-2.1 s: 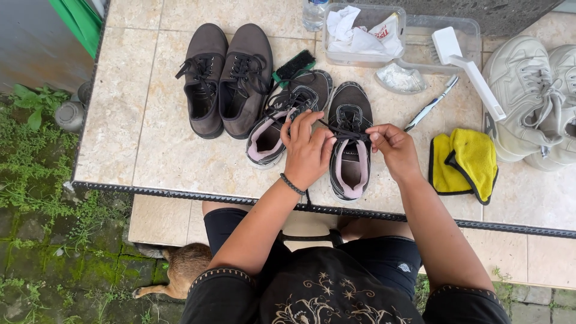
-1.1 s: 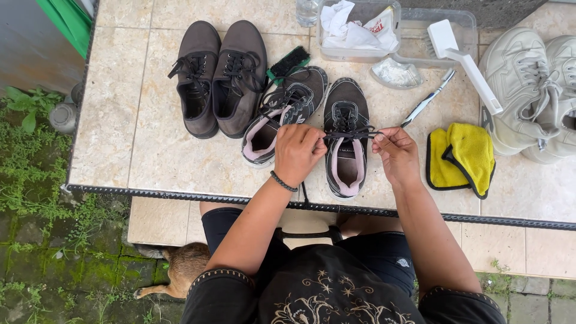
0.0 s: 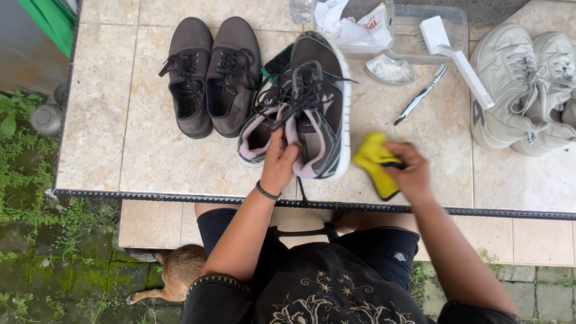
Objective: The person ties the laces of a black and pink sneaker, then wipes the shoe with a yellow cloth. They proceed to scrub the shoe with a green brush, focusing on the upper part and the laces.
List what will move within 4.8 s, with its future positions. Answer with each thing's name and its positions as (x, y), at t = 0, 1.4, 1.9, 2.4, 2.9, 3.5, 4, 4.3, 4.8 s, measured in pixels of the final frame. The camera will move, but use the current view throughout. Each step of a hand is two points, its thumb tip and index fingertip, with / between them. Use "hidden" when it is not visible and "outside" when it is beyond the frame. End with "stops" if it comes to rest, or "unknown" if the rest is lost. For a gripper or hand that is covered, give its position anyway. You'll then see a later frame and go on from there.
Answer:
black and pink sneaker: (317, 106) (302, 101) (308, 107) (380, 144) (400, 143) (447, 118) (445, 134) stops
black and pink sneaker: (264, 121) (264, 121) (264, 121) (264, 121) (264, 121) (264, 121) (264, 121) (264, 121) (281, 117)
yellow and grey cloth: (379, 164) (348, 107) (318, 175) (318, 175) (318, 175) (318, 175) (314, 164) (328, 163) (336, 158)
toothbrush: (420, 95) (420, 95) (420, 95) (442, 90) (453, 108) (434, 108) (370, 121) (363, 112) (363, 117)
left hand: (295, 146)/(290, 113) (281, 140)/(279, 120) (284, 143)/(285, 125) (364, 157)/(364, 129) (392, 163)/(387, 134) (427, 161)/(426, 129) (338, 182)/(335, 148) (339, 159)/(343, 143) (279, 138)/(270, 110)
right hand: (382, 166)/(388, 139) (344, 116)/(354, 91) (360, 122)/(356, 118) (428, 119)/(433, 111) (456, 142)/(461, 125) (434, 150)/(442, 130) (377, 155)/(382, 136) (372, 145)/(380, 130) (333, 166)/(340, 135)

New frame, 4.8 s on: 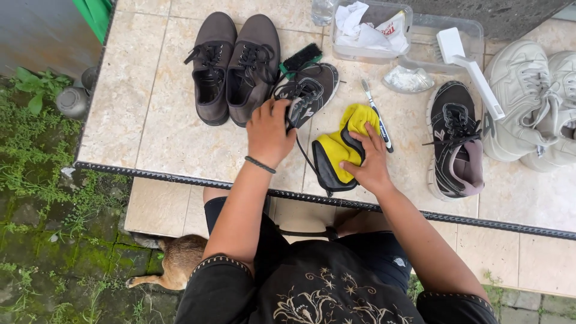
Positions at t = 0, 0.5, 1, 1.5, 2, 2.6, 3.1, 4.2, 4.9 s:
black and pink sneaker: (298, 104) (295, 110) (296, 63) (317, 64) (319, 135) (345, 138) stops
yellow and grey cloth: (347, 148) (328, 137) (286, 165) (284, 163) (367, 91) (275, 100) stops
green brush: (301, 60) (301, 60) (301, 60) (301, 60) (301, 60) (301, 60) (313, 50) (382, 86) (363, 101)
left hand: (292, 131)/(286, 103) (269, 113)/(272, 102) (249, 81)/(249, 67) (257, 87)/(258, 74) (297, 137)/(297, 130) (314, 135)/(326, 116) (314, 69)/(312, 46) (373, 125)/(344, 84) (358, 143)/(336, 99)
right hand: (341, 164)/(351, 133) (329, 143)/(343, 109) (291, 152)/(292, 137) (279, 136)/(276, 125) (386, 92)/(405, 73) (374, 91)/(377, 80) (375, 128)/(379, 120) (380, 98)/(391, 77) (362, 117)/(362, 103)

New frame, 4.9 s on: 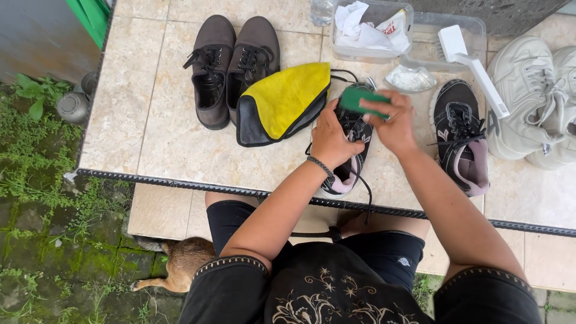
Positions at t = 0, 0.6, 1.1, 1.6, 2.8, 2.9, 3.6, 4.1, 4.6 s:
black and pink sneaker: (348, 140) (348, 139) (350, 139) (349, 138) (340, 137) (341, 137) (353, 120) (350, 123) (347, 123)
green brush: (365, 102) (378, 100) (367, 105) (387, 105) (391, 146) (381, 155) (361, 151) (366, 124) (374, 94)
left hand: (360, 143)/(338, 100) (358, 143)/(336, 99) (356, 142)/(335, 100) (357, 142)/(336, 101) (357, 163)/(338, 146) (356, 160)/(344, 149) (338, 125)/(344, 126) (336, 128)/(343, 116) (337, 131)/(338, 123)
right hand: (364, 117)/(364, 103) (384, 113)/(380, 98) (370, 119)/(368, 102) (392, 115)/(391, 96) (383, 156)/(399, 142) (371, 171)/(388, 151) (349, 165)/(368, 133) (349, 143)/(371, 116) (359, 107)/(386, 78)

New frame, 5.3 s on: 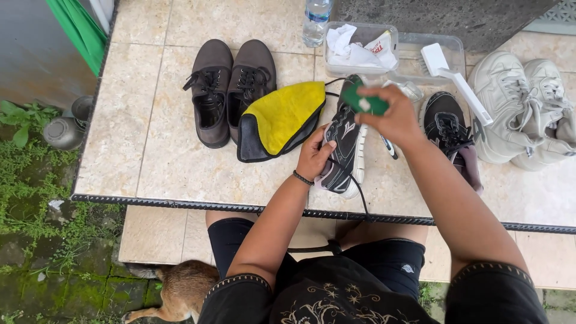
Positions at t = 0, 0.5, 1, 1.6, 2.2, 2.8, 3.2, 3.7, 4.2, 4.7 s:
green brush: (364, 98) (364, 94) (381, 97) (380, 110) (370, 133) (351, 164) (348, 160) (380, 105) (371, 110) (370, 121)
left hand: (333, 141)/(337, 135) (334, 141)/(337, 139) (326, 137)/(337, 137) (322, 137)/(332, 128) (320, 134)/(330, 135) (323, 133)/(333, 122) (325, 133)/(336, 135) (336, 137)/(339, 141) (350, 147)/(344, 132) (356, 156)/(343, 132)
right hand: (353, 120)/(360, 90) (357, 113)/(361, 89) (373, 122)/(389, 79) (375, 138)/(381, 104) (369, 153)/(368, 125) (357, 187)/(350, 155) (350, 182)/(347, 151) (373, 115)/(386, 97) (365, 128)/(374, 102) (364, 138)/(373, 111)

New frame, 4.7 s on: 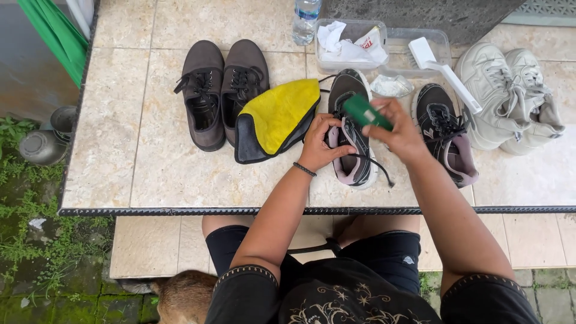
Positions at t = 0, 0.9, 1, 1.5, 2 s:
green brush: (367, 114) (373, 142) (388, 145) (387, 148) (366, 181)
right hand: (362, 131)/(370, 104) (368, 164)/(376, 129) (383, 168)/(390, 133) (380, 173)/(392, 136) (368, 202)/(362, 172)

